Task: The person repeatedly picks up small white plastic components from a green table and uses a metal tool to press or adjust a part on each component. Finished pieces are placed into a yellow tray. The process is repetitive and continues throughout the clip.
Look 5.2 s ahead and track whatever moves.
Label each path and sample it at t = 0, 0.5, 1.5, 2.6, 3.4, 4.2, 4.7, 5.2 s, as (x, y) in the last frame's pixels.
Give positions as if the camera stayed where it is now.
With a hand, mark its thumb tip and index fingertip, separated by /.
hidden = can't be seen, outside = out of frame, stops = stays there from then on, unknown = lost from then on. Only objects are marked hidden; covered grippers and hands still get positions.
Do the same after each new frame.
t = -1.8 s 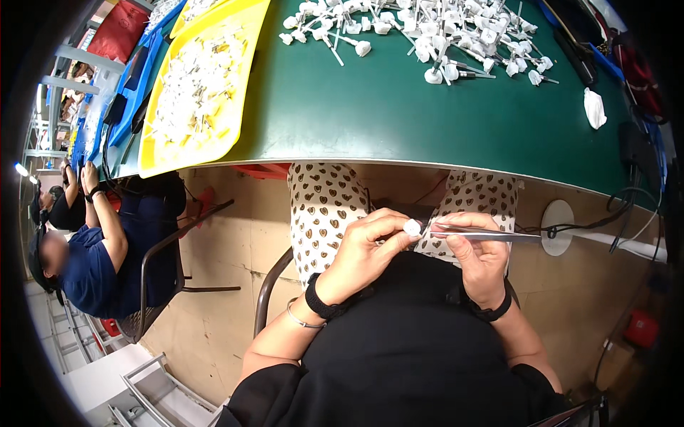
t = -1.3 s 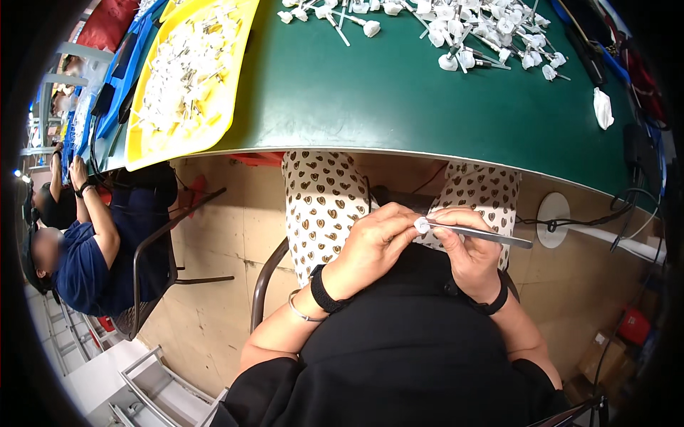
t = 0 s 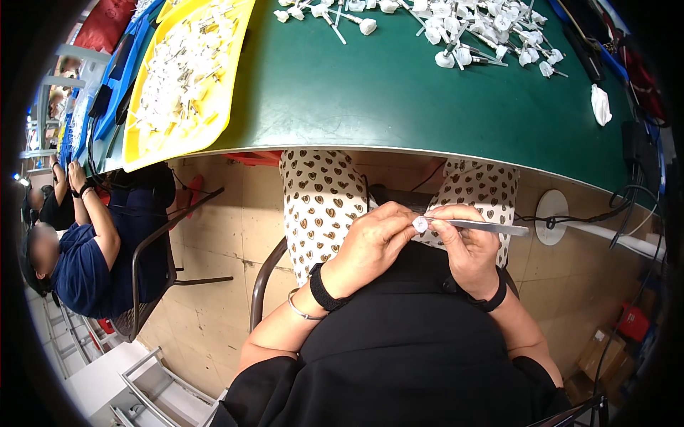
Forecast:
right hand: (434, 222)/(434, 215) (429, 227)/(429, 224) stops

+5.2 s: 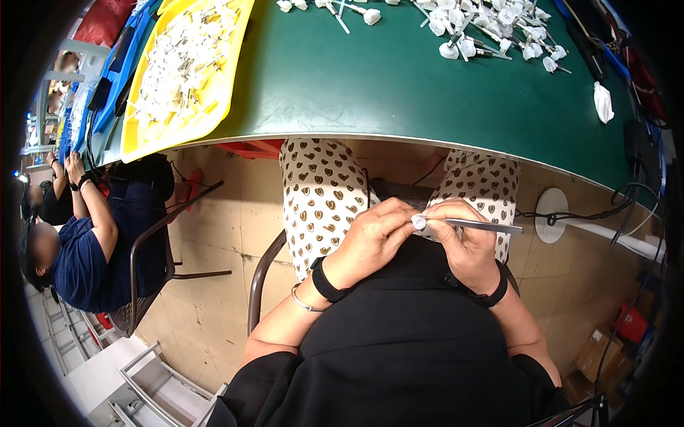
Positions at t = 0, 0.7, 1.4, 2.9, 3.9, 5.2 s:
metal tweezers: (474, 224) (480, 220) (476, 223) (490, 226) (484, 223) (482, 219)
white plastic component with stem: (371, 16) (371, 16) (371, 16) (374, 19) (417, 212) (419, 219)
left hand: (415, 227)/(420, 217) (417, 226)/(421, 217) (413, 227)/(420, 217) (358, 13)/(353, 10) (416, 219)/(415, 211) (416, 224)/(414, 216)
right hand: (428, 221)/(429, 215) (435, 218)/(434, 215) (431, 223)/(433, 217) (445, 227)/(451, 217) (437, 223)/(439, 207) (437, 217)/(435, 212)

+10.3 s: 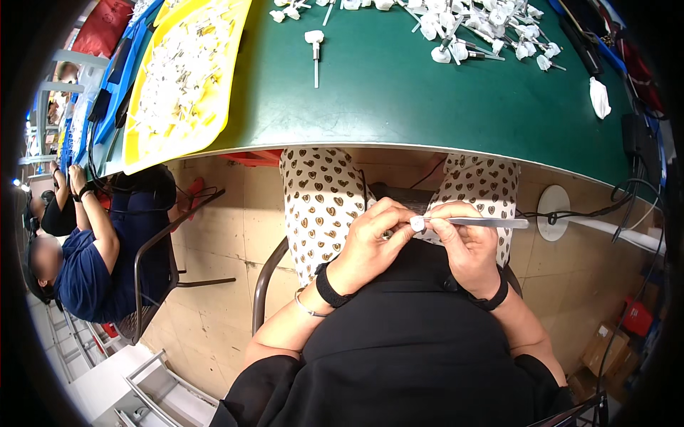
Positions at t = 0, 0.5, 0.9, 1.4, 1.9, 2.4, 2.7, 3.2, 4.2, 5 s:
metal tweezers: (479, 222) (477, 223) (470, 225) (489, 227) (485, 234) (495, 228) (508, 220) (491, 231) (487, 229) (483, 236)
white plastic component with stem: (417, 223) (417, 224) (414, 227) (399, 218) hidden hidden hidden hidden hidden hidden
white plastic component with stem: (314, 39) (314, 39) (314, 39) (314, 39) (314, 39) (354, 63) (427, 220) (427, 221) (429, 227) (427, 230)
left hand: (415, 227)/(417, 219) (414, 226)/(415, 220) (411, 228)/(414, 222) (397, 220)/(404, 200) (259, 66)/(236, 40) (347, 98)/(341, 90) (426, 229)/(432, 216) (422, 229)/(429, 220) (422, 235)/(427, 227) (421, 235)/(430, 222)
right hand: (433, 220)/(432, 216) (432, 221)/(430, 217) (427, 226)/(426, 220) (443, 227)/(447, 215) (436, 236)/(443, 223) (450, 230)/(454, 216) (468, 226)/(469, 205) (446, 228)/(447, 216) (442, 225)/(443, 218) (439, 228)/(440, 226)

